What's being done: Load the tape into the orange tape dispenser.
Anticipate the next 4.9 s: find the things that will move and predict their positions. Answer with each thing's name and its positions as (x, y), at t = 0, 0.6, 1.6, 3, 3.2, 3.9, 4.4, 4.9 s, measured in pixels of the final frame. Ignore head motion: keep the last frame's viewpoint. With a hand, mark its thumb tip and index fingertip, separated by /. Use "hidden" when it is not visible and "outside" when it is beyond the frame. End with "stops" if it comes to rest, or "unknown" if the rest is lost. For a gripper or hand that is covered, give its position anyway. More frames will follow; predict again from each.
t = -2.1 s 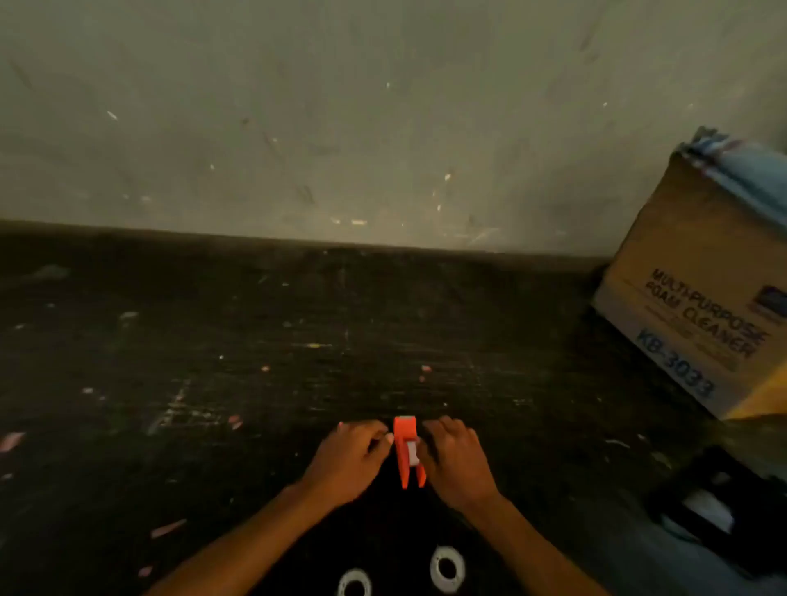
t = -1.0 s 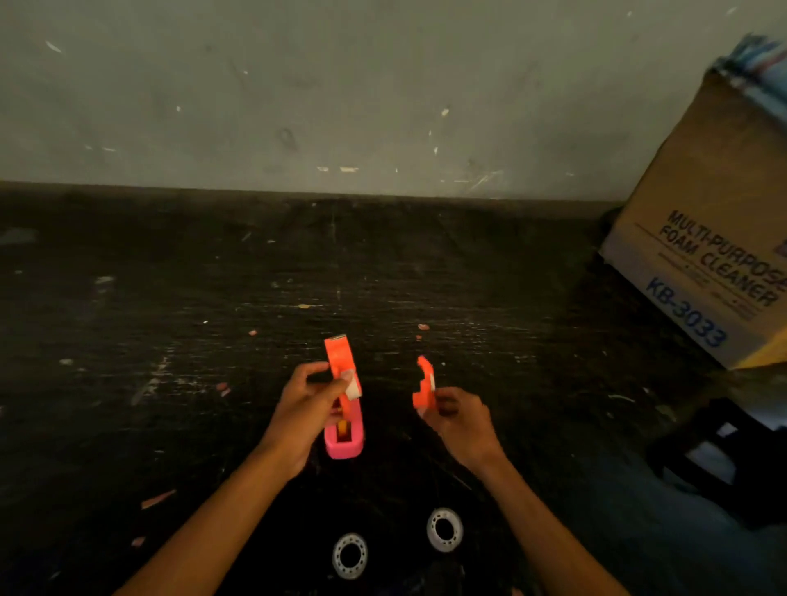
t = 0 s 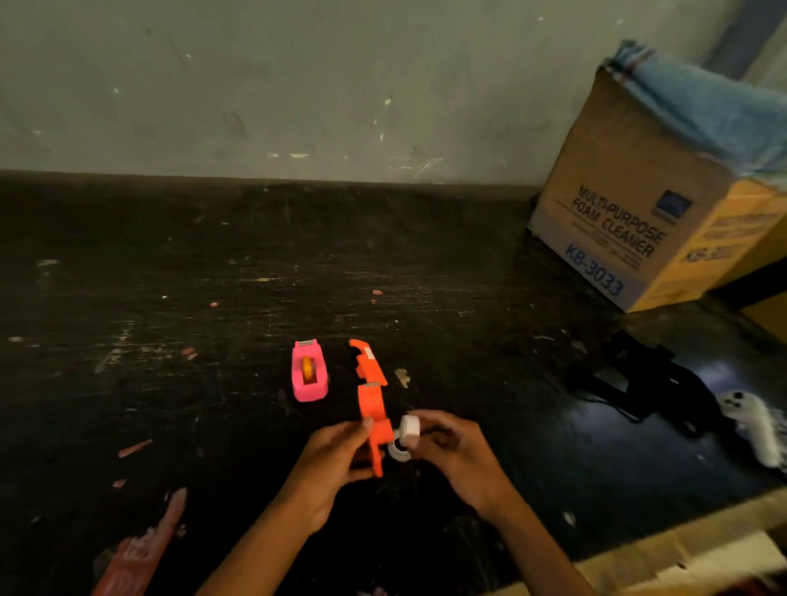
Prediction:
orange tape dispenser body: (374, 424) (344, 434) (297, 393) (276, 417) (274, 416) (277, 413) (280, 407) (279, 397)
orange dispenser side cover: (368, 364) (368, 364) (362, 358) (305, 413) stops
white tape roll: (409, 430) hidden (427, 459) stops
clear tape roll with white core: (400, 450) (400, 442) (306, 407) (288, 438) (286, 438) (287, 433) (289, 432) (291, 415)
left hand: (373, 424)/(384, 428) (345, 434)/(350, 437) (292, 400)/(306, 396) (268, 431)/(271, 391) (265, 436)/(272, 388) (265, 433)/(273, 379) (269, 426)/(278, 371) (265, 402)/(292, 368)
right hand: (407, 444)/(405, 419) (393, 450)/(392, 415) (359, 359)/(360, 354) (296, 442)/(292, 397) (294, 442)/(285, 403) (307, 414)/(292, 379) (301, 403)/(276, 385) (293, 385)/(275, 374)

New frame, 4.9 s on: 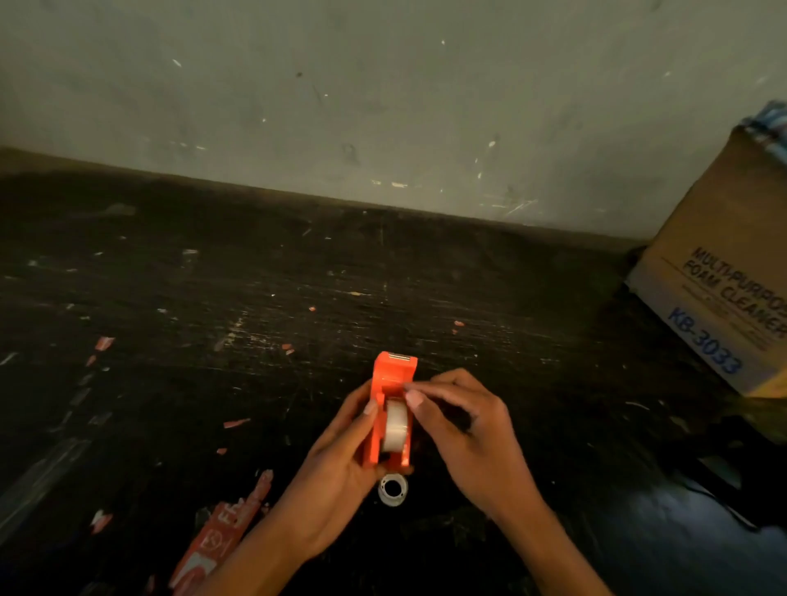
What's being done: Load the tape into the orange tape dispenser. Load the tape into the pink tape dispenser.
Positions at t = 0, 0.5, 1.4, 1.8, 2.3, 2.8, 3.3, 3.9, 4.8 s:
orange tape dispenser body: (390, 406) (381, 421) (373, 425) (400, 421) (454, 408) (454, 377) (451, 379) (446, 386) (446, 386)
orange dispenser side cover: (408, 424) (397, 446) (409, 435) (413, 431) (463, 414) (463, 387) (459, 387) stops
clear tape roll with white core: (395, 425) (386, 451) (379, 459) (399, 437) (454, 413) (458, 383) (453, 383) (450, 390) (450, 390)
yellow tape roll: (392, 380) (392, 380) (392, 380) (392, 380) (392, 380) (392, 380) (392, 380) (391, 377) (419, 441)
left hand: (380, 408)/(402, 382) (403, 415)/(400, 376) (396, 433)/(379, 377) (400, 399)/(403, 382) (446, 393)/(449, 397) (451, 380)/(469, 374) (449, 386)/(459, 381) (399, 406)/(383, 378) (410, 427)/(428, 439)
right hand: (408, 398)/(393, 384) (401, 385)/(392, 379) (396, 378)/(391, 372) (444, 375)/(419, 370) (459, 412)/(445, 398) (461, 380)/(444, 383) (460, 381)/(444, 382) (388, 369)/(398, 376) (414, 450)/(410, 444)

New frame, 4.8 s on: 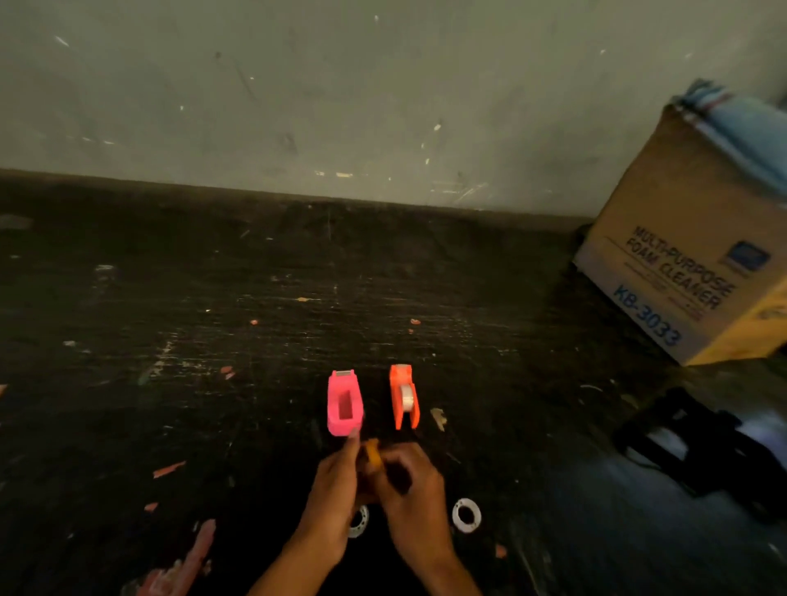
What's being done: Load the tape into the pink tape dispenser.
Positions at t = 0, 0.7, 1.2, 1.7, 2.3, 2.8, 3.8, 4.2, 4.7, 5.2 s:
clear tape roll with white core: (357, 520) (357, 520) (342, 476) (354, 477) (354, 468) (346, 460) (343, 425) (340, 382) stops
yellow tape roll: (373, 455) (390, 508) stops
small translucent tape spindle: hidden (311, 489) (318, 475) (342, 478) (343, 471) (336, 463) (337, 427) hidden hidden hidden
left hand: (363, 439)/(384, 447) (307, 483)/(316, 475) (308, 478)/(315, 456) (341, 485)/(347, 457) (336, 477)/(338, 448) (332, 468)/(340, 445) (340, 431)/(345, 409) (348, 406)/(344, 370) (348, 410)/(338, 380) (351, 407)/(343, 373)
right hand: (368, 465)/(363, 461) (364, 517)/(371, 477) (344, 480)/(335, 452) (355, 484)/(347, 450) (358, 482)/(345, 439) (345, 470)/(335, 435) (340, 425)/(329, 412) (336, 382)/(330, 369) (342, 385)/(335, 376) (344, 378)/(335, 379)

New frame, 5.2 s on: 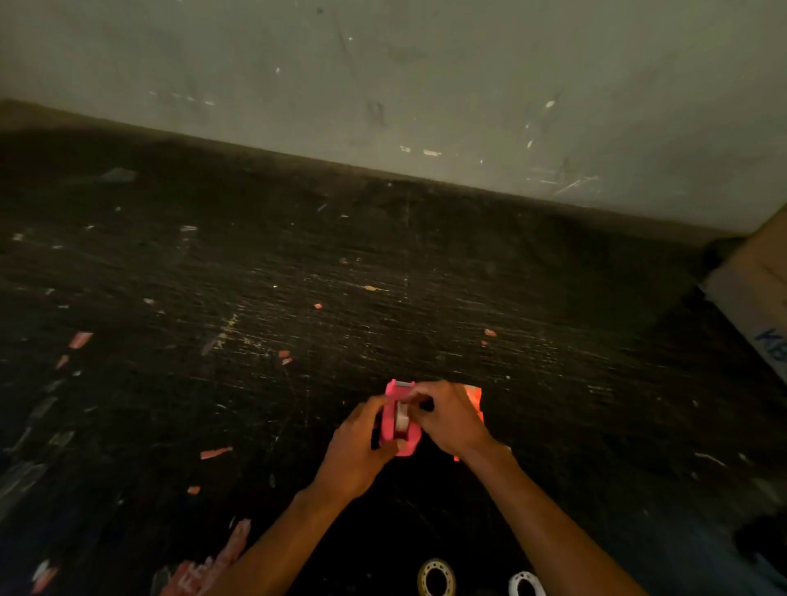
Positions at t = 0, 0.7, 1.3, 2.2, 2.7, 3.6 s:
white tape roll: (526, 586) (526, 586) (526, 586) (526, 586) (525, 591) (335, 431)
yellow tape roll: (437, 580) (437, 580) (437, 580) (437, 580) (436, 586) (272, 425)
left hand: (408, 444)/(405, 401) (399, 442)/(410, 395) (400, 441)/(407, 398) (407, 440)/(403, 388) outside/(469, 563) (281, 435)/(282, 376)
right hand: (405, 406)/(395, 404) (405, 381)/(402, 382) (402, 376)/(398, 380) (489, 425)/(475, 427) outside/(522, 577) (329, 442)/(331, 405)

